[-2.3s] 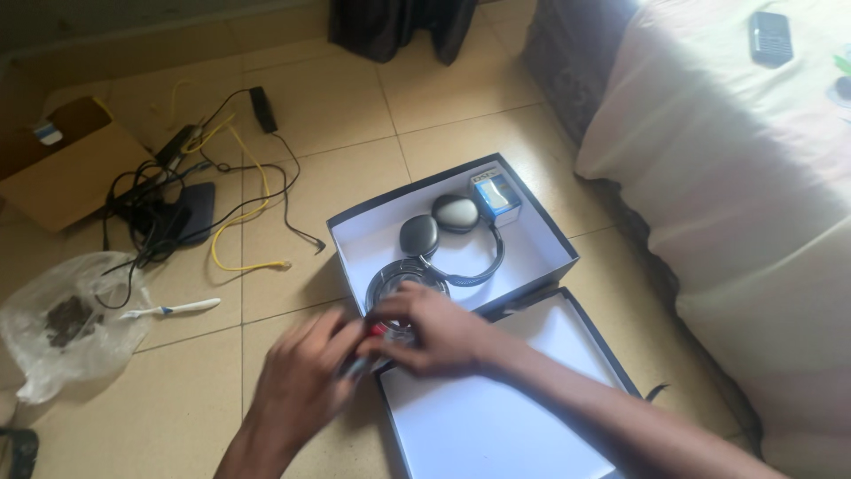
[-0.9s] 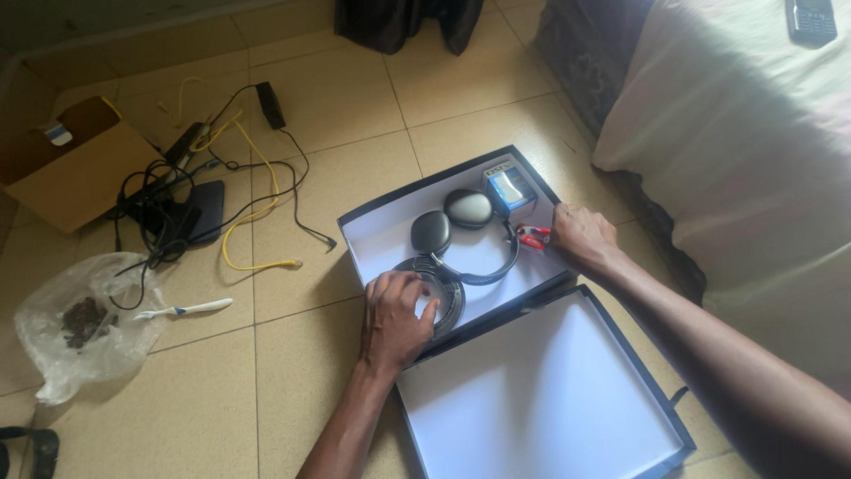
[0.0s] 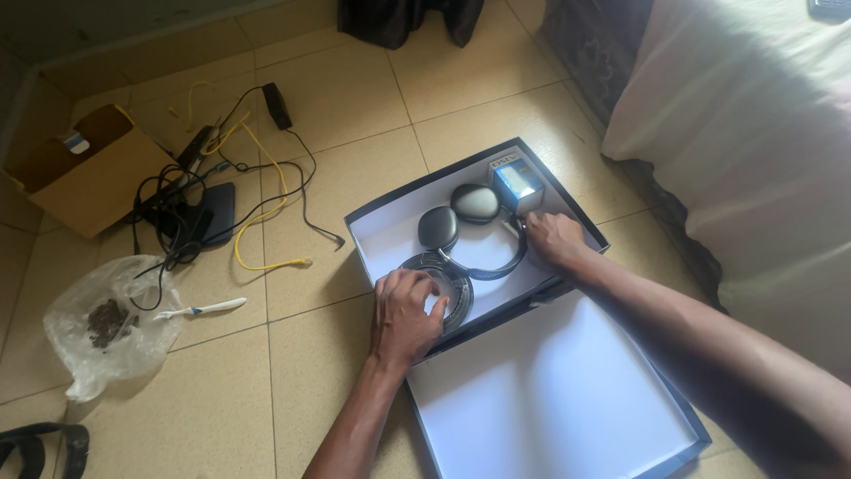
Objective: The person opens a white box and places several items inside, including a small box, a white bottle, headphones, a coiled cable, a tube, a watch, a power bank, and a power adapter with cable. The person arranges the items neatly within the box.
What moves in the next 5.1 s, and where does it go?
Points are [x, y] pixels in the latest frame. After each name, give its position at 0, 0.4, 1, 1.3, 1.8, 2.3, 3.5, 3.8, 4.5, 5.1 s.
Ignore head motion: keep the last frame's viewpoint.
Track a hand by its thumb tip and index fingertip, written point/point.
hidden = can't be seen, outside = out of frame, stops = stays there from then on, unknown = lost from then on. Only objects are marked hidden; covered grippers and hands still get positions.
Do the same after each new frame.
silver wristwatch: hidden hidden outside outside outside [181, 449] [453, 283] [451, 271] [454, 249] [484, 287]
left hand: [444, 300]/[436, 295] [444, 298]/[436, 295] [436, 289]/[430, 288] [406, 280]/[398, 278] outside [196, 445]/[194, 437] [439, 247]/[439, 237] [430, 233]/[428, 226] [431, 209]/[442, 211] [467, 291]/[473, 282]
right hand: [538, 240]/[538, 230] [546, 241]/[546, 238] [459, 225]/[459, 225] [408, 263]/[399, 252] [451, 223]/[444, 215] [441, 239]/[434, 229] [462, 260]/[456, 258] [455, 250]/[455, 254] [468, 215]/[466, 208] [487, 255]/[481, 233]

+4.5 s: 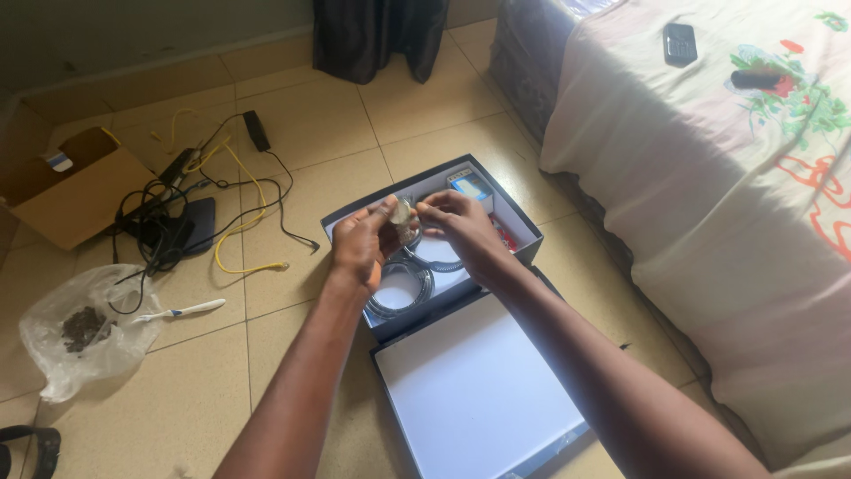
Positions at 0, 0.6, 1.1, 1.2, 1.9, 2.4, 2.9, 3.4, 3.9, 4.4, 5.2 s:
silver wristwatch: [404, 216] [432, 254] [427, 268] [431, 269] [427, 262] [409, 231] [355, 236] [359, 250] [351, 237] [329, 250] [329, 250]
left hand: [390, 199]/[399, 203] [422, 270]/[427, 264] [419, 276]/[427, 271] [419, 280]/[426, 276] [396, 267]/[395, 268] [397, 273]/[396, 278] [399, 265]/[396, 274] [397, 269]/[394, 273] [394, 264]/[396, 272] [396, 272]/[399, 279] [364, 289]/[354, 295]
right hand: [420, 204]/[420, 203] [438, 239]/[434, 226] [434, 263]/[430, 251] [434, 268]/[432, 259] [440, 262]/[440, 262] [418, 227]/[419, 224] [361, 225]/[356, 224] [363, 234]/[359, 239] [358, 233]/[355, 231] [382, 252]/[370, 246] [410, 247]/[408, 244]

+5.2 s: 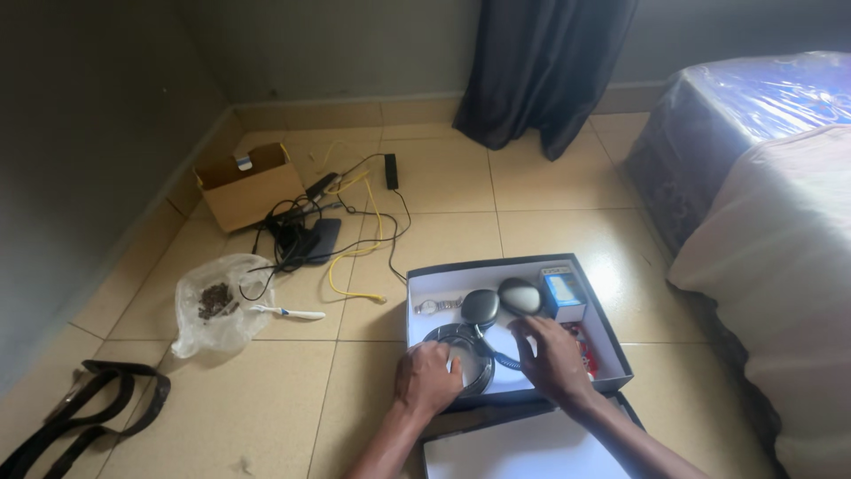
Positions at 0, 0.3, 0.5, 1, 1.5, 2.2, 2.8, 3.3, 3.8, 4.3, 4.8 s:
calculator with dark slide cover: [322, 241] [322, 241] [322, 241] [322, 241] [322, 241] [330, 234] [354, 267] [353, 257] [353, 260] [355, 252] [397, 249]
left hand: [458, 359]/[446, 362] [442, 358]/[433, 366] [438, 349]/[432, 357] [371, 332]/[344, 324] [376, 325]/[352, 317] [378, 328]/[351, 313] [375, 334]/[351, 316] [375, 338]/[352, 320] [380, 337]/[355, 320] [378, 333]/[357, 318] [349, 338]/[341, 330]
right hand: [518, 335]/[516, 330] [505, 347]/[500, 341] [499, 349]/[496, 344] [485, 341]/[486, 331] [427, 280]/[425, 271] [337, 265]/[325, 238] [357, 282]/[351, 232] [375, 242]/[371, 236] [384, 266]/[358, 230] [378, 256]/[376, 248] [423, 244]/[417, 254]

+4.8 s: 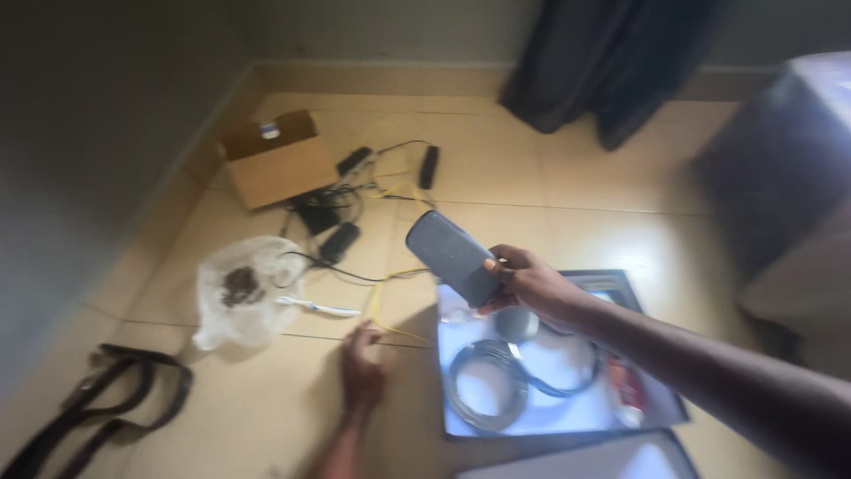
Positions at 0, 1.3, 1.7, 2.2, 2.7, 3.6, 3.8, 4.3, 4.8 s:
calculator with dark slide cover: [453, 257] [609, 415] [625, 448] [621, 412] [632, 419] [630, 433] [626, 406] [524, 383] [485, 396]
left hand: [389, 345]/[379, 334] [558, 374]/[556, 357] [518, 363]/[529, 355] [495, 351]/[504, 338] [578, 384]/[582, 353] [606, 436]/[586, 426] [588, 411]/[566, 384] [478, 346]/[476, 317] [470, 348]/[467, 322]
right hand: [490, 259]/[478, 266] [656, 444]/[632, 415] [701, 452]/[682, 437] [670, 445]/[659, 405] [671, 430]/[665, 410] [699, 433]/[674, 392] [703, 413]/[675, 379] [583, 419]/[568, 392] [578, 445]/[571, 402]

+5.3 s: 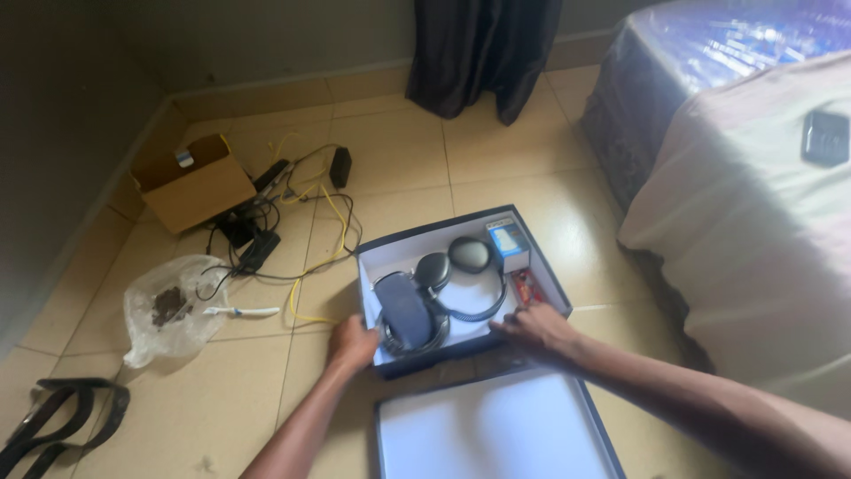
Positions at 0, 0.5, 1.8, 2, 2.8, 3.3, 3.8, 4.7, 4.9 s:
open dark box with white interior: [459, 289] [497, 228] [493, 236] stops
black power adapter with cable: [340, 166] [340, 166] [340, 166] [337, 166] [406, 98] [493, 60] [451, 61] [525, 20] [521, 52]
left hand: [377, 328]/[369, 327] [418, 291]/[397, 261] [355, 191]/[344, 176] [352, 183]/[349, 185] [370, 88]/[373, 64] [252, 203]/[259, 205] outside outside [542, 26]/[497, 14]
right hand: [509, 348]/[497, 326] [528, 302]/[504, 263] [413, 199]/[423, 196] [425, 197]/[433, 199] [412, 125]/[430, 97] [533, 60]/[515, 70] [477, 35]/[479, 51] outside [548, 29]/[570, 21]

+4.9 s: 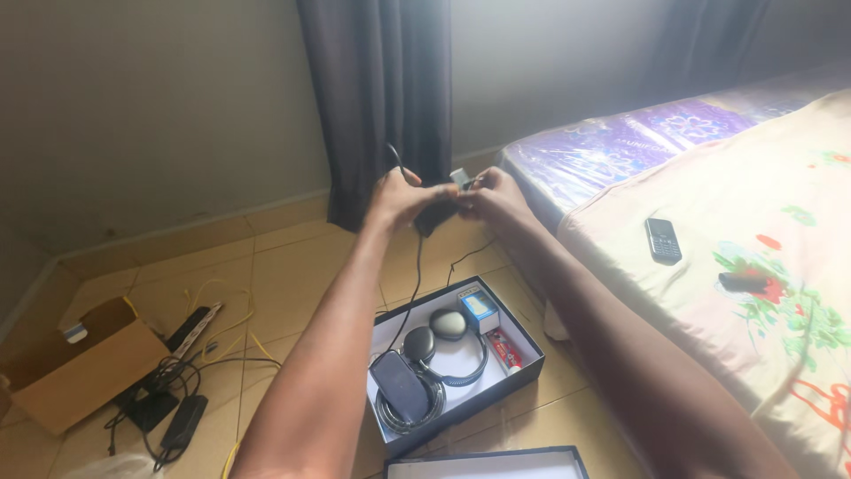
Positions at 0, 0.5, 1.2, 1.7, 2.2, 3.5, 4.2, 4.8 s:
black power adapter with cable: [440, 208] [421, 181] [351, 98] [245, 56] [360, 207] [327, 252] [332, 303] [273, 222]
left hand: [454, 193]/[415, 179] [439, 159]/[436, 153] [356, 64]/[364, 59] outside/[200, 37] [388, 202]/[389, 194] [360, 231]/[362, 241] [365, 292]/[369, 296] [309, 213]/[285, 205]
right hand: [459, 194]/[473, 184] [477, 180]/[508, 155] [461, 235]/[454, 239] [537, 217]/[547, 235] [509, 109]/[503, 118] [462, 186]/[453, 187] [492, 197]/[488, 202] [471, 243]/[459, 232]

